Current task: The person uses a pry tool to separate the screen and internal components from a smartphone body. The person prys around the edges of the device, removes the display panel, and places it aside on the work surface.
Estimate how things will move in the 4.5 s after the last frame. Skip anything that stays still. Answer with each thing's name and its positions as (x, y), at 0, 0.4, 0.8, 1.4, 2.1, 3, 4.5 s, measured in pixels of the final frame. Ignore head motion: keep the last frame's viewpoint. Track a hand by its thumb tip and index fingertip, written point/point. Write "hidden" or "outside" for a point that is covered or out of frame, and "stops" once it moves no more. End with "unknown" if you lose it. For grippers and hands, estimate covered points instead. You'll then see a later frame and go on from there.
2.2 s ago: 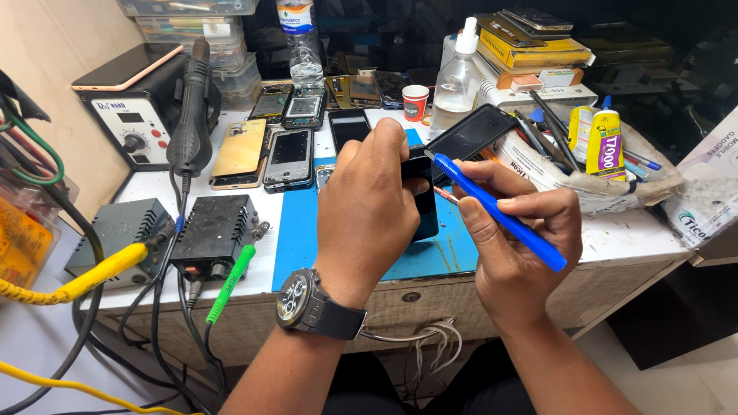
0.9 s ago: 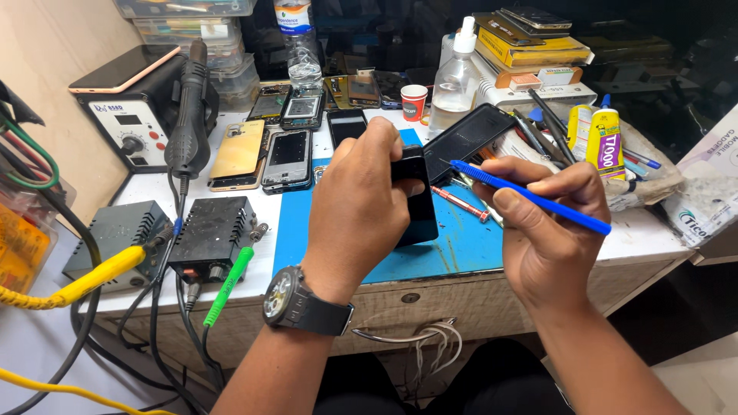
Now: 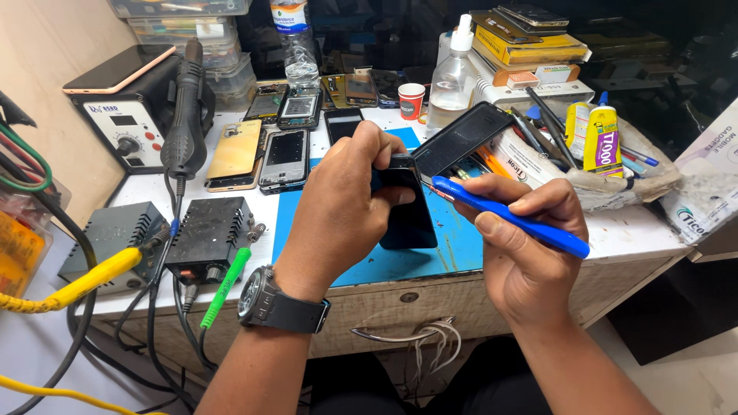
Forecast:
blue pry tool: (507, 216) (528, 208) (527, 237) (555, 267) (506, 240) (501, 179) (495, 222)
black smartphone with cracked screen: (407, 205) (409, 205) (414, 212) (423, 232) (405, 215) (405, 210) (399, 203)
left hand: (389, 192)/(382, 163) (389, 193)/(390, 166) (414, 209)/(400, 175) (413, 228)/(409, 217) (400, 213)/(367, 190) (396, 199)/(368, 169) (404, 155)/(364, 153)
right hand: (487, 221)/(518, 205) (504, 209)/(537, 197) (501, 238)/(532, 228) (531, 266)/(560, 256) (479, 241)/(510, 229) (477, 178)/(496, 168) (470, 218)/(503, 208)

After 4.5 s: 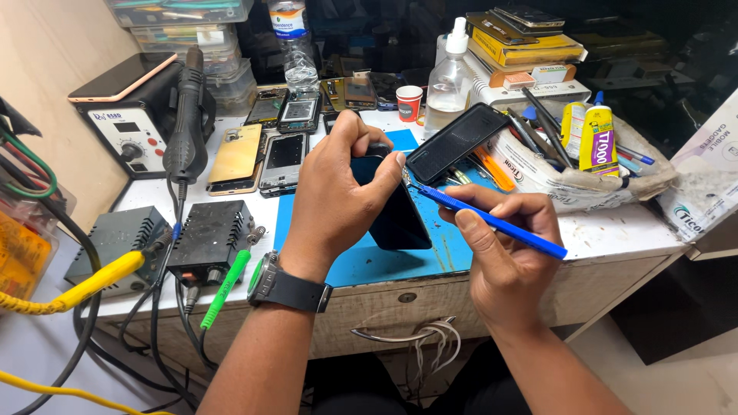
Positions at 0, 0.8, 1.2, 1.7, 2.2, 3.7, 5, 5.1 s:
blue pry tool: (490, 220) (491, 215) (490, 213) (496, 176) (484, 166) (487, 226) (499, 189) (516, 200)
left hand: (399, 156)/(360, 154) (406, 158)/(374, 154) (409, 157)/(374, 153) (417, 161)/(391, 146) (416, 157)/(382, 149) (399, 160)/(378, 149) (403, 161)/(364, 154) (399, 161)/(361, 157)
right hand: (465, 216)/(497, 206) (466, 211)/(496, 204) (464, 207)/(494, 200) (482, 174)/(496, 163) (473, 160)/(485, 159) (461, 219)/(490, 211) (492, 188)/(500, 176) (495, 202)/(509, 188)

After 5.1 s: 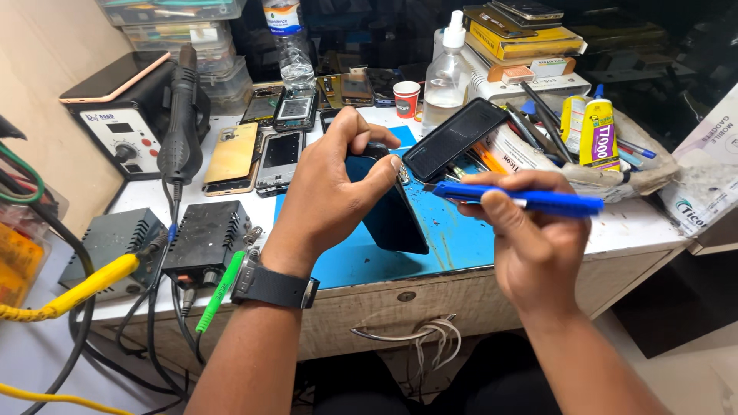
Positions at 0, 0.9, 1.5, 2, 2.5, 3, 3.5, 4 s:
blue pry tool: (514, 198) (485, 219) (486, 184) (464, 163) (479, 238) (468, 180) (473, 232) (476, 197)
left hand: (395, 160)/(356, 156) (405, 163)/(374, 153) (404, 172)/(366, 162) (396, 177)/(376, 164) (393, 173)/(360, 161) (385, 168)/(348, 159) stops
right hand: (492, 200)/(506, 186) (457, 215)/(469, 203) (464, 190)/(465, 181) (457, 164)/(452, 158) (447, 231)/(457, 226) (453, 179)/(451, 178) (439, 228)/(446, 221) (452, 203)/(454, 196)

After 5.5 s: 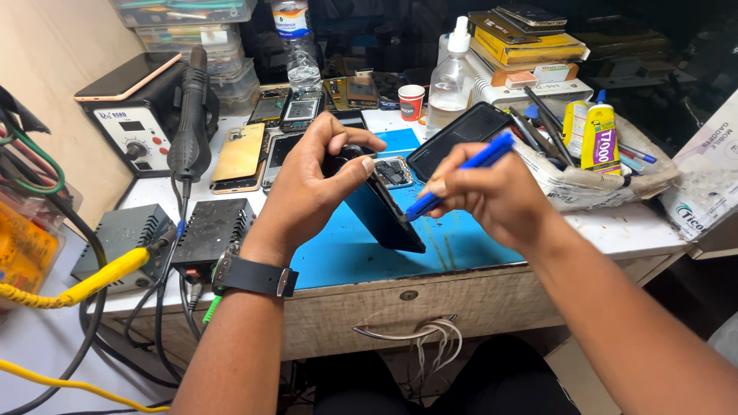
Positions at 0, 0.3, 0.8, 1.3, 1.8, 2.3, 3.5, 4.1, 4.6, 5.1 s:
blue pry tool: (458, 179) (472, 248) (457, 199) (478, 278) (485, 242) (475, 211) (509, 257) (560, 208) (477, 189) (482, 182)
black smartphone with cracked screen: (377, 204) (375, 206) (375, 209) (377, 205) (379, 207) (382, 208) (381, 204) (386, 206) (394, 202) (398, 201)
left hand: (368, 164)/(333, 154) (372, 168)/(333, 157) (375, 170)/(338, 156) (369, 166)/(330, 160) (375, 170)/(337, 162) (380, 163)/(342, 155) (373, 164)/(336, 158) (389, 160)/(351, 155) (393, 156)/(358, 153) (402, 153)/(371, 150)
right hand: (440, 181)/(441, 179) (446, 241)/(450, 239) (445, 200)/(446, 198) (447, 270)/(454, 263) (456, 248)/(459, 241) (456, 212)/(455, 211) (487, 274)/(487, 255) (544, 228)/(550, 210) (475, 200)/(474, 183) (437, 227)/(426, 216)

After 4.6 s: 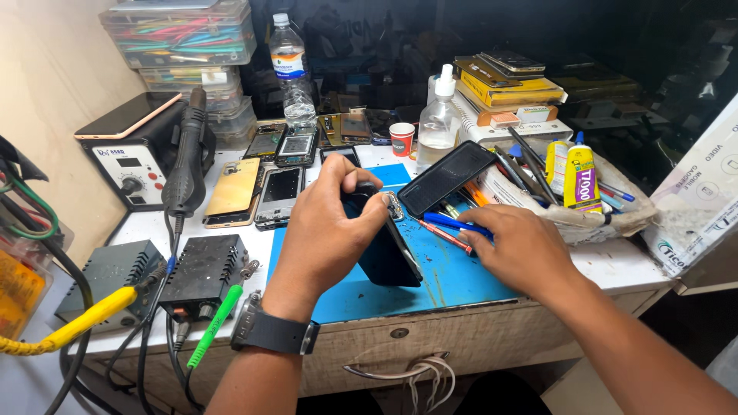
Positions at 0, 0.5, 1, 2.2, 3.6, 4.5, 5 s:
black smartphone with cracked screen: (384, 240) (388, 239) (388, 237) (396, 235) (395, 237) (410, 238) (411, 237)
left hand: (383, 196)/(350, 193) (392, 193)/(362, 190) (386, 193)/(359, 190) (399, 194)/(369, 188) (395, 194)/(365, 193) (436, 200)/(411, 178) (435, 201)/(411, 185)
right hand: (464, 235)/(463, 218) (427, 264)/(416, 254) (434, 248)/(425, 247) (503, 233)/(511, 223) (552, 330)/(564, 331) (531, 376)/(526, 370) (541, 377)/(531, 367)

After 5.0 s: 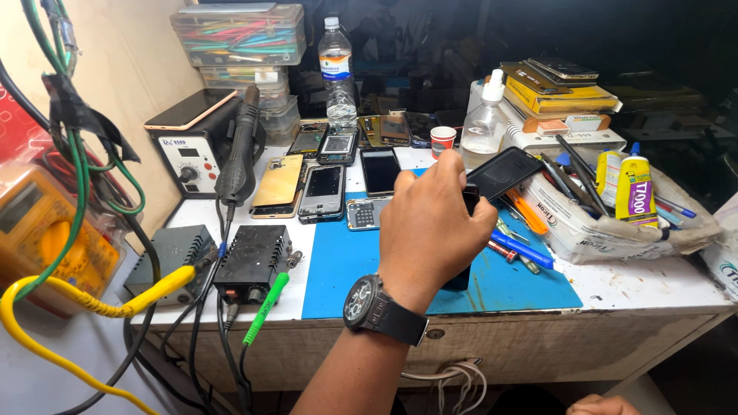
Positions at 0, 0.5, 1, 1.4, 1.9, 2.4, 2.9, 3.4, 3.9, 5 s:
black smartphone with cracked screen: (457, 239) (456, 240) (457, 240) (453, 241) (456, 239) (453, 241) (455, 240) (453, 239) (447, 239) (436, 237)
left hand: (483, 204)/(460, 189) (484, 206)/(460, 192) (484, 205)/(459, 191) (478, 206)/(452, 187) (477, 205)/(450, 189) (478, 206)/(451, 189) (475, 206)/(449, 190) (478, 204)/(450, 188) (468, 199)/(442, 179) (464, 192)/(423, 183)
right hand: (577, 397)/(566, 386) (633, 363)/(626, 347) (625, 268)/(642, 236) (613, 266)/(626, 247) (693, 251)/(695, 213) unknown

